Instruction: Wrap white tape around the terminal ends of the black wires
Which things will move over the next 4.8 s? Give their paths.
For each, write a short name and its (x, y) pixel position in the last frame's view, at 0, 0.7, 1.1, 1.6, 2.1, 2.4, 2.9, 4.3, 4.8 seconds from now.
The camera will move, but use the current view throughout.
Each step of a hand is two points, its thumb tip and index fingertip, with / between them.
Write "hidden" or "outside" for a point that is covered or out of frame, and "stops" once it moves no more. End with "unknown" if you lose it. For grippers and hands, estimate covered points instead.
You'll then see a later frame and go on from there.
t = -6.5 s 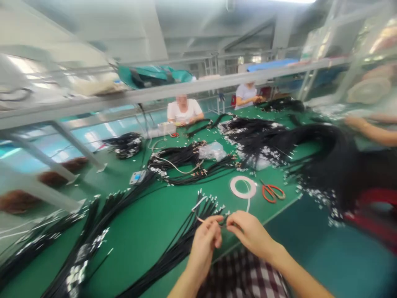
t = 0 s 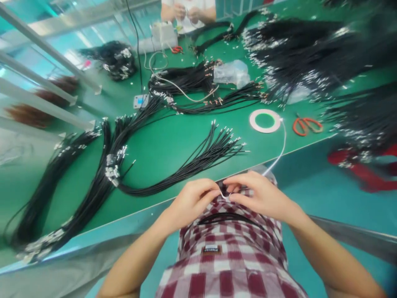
white tape strip: (268, 170) (262, 174) (257, 172) (265, 173) (266, 171) (280, 169) (282, 166) (295, 167) (285, 169)
left hand: (220, 192)/(221, 199) (209, 175)/(211, 184) (236, 193)/(233, 200) (226, 191)/(229, 187) (224, 184)/(227, 185) (232, 157)/(236, 155) (188, 156)/(190, 157) (213, 181)/(215, 177) (178, 181)/(180, 180)
right hand: (228, 197)/(223, 186) (230, 193)/(227, 198) (228, 197)/(223, 200) (230, 191)/(224, 191) (231, 184)/(226, 184) (246, 178)/(244, 180) (251, 176)/(249, 177) (272, 177)/(271, 178) (263, 179)/(264, 177)

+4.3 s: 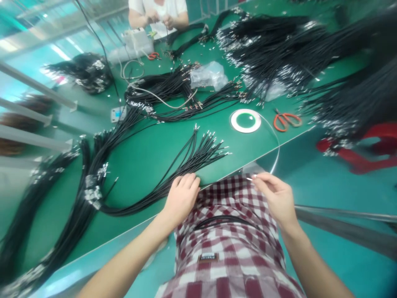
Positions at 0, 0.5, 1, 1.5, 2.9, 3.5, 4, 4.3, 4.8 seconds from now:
white tape strip: (275, 166) (267, 167) (268, 163) (277, 168) (264, 181) (263, 180) (265, 173) (262, 173) (266, 178)
single black wire: (177, 189) (170, 189) (174, 188) (178, 207) (171, 221) (172, 218) (172, 219) (171, 219) (168, 218)
left hand: (199, 187)/(202, 183) (164, 192)/(165, 190) (161, 193)/(162, 188) (270, 201)/(273, 204) (222, 193)/(226, 187) (228, 191)/(228, 192) (229, 190)/(231, 197) (227, 191)/(228, 197) (234, 196)/(236, 200)
right hand: (254, 178)/(253, 178) (247, 180)/(249, 177) (265, 174)/(267, 173) (264, 182)/(263, 182) (235, 199)/(234, 205) (236, 198)/(233, 201) (240, 191)/(239, 195) (241, 197)/(240, 206) (238, 200)/(237, 205)

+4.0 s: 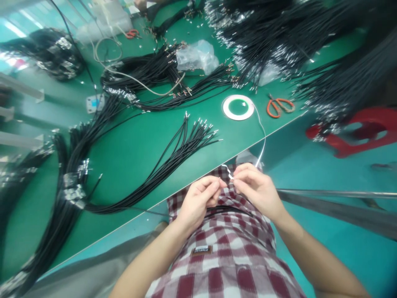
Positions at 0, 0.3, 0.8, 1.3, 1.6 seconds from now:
left hand: (222, 180)/(225, 187) (220, 182)/(221, 187) (227, 186)/(230, 190) (227, 180)/(230, 173) (217, 184)/(220, 189)
right hand: (233, 180)/(233, 185) (234, 186)/(234, 196) (232, 190)/(230, 195) (238, 182)/(236, 187) (225, 184)/(224, 189)

